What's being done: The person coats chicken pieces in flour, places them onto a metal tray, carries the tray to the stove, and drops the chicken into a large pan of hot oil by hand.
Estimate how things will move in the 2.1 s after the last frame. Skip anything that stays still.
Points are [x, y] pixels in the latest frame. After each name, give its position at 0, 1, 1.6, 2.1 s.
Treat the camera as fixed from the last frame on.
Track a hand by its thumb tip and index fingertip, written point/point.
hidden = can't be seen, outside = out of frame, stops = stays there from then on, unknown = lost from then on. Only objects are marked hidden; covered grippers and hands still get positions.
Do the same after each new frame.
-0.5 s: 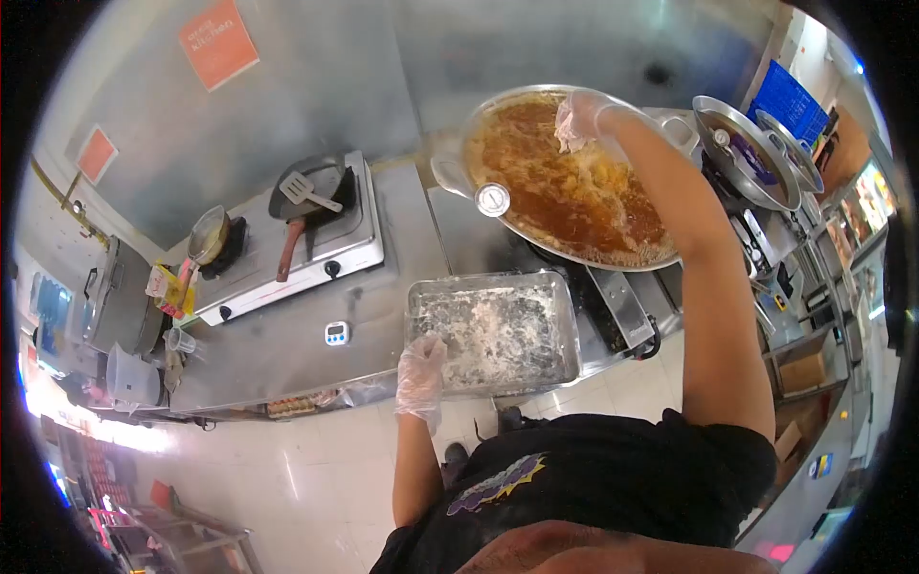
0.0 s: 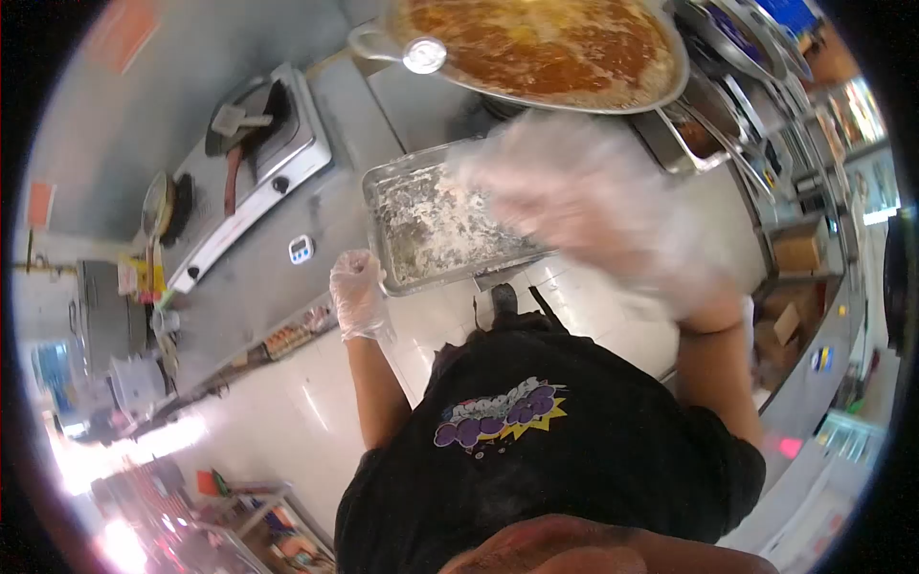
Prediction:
flour-dusted metal tray: [452, 215] [663, 358] [798, 334] [830, 224]
left hand: [373, 258]/[370, 255] [574, 354]/[570, 349] [765, 309]/[765, 304] [810, 205]/[811, 202]
right hand: [500, 199]/[487, 186] [693, 397]/[697, 384] [800, 377]/[801, 374] [844, 306]/[840, 308]

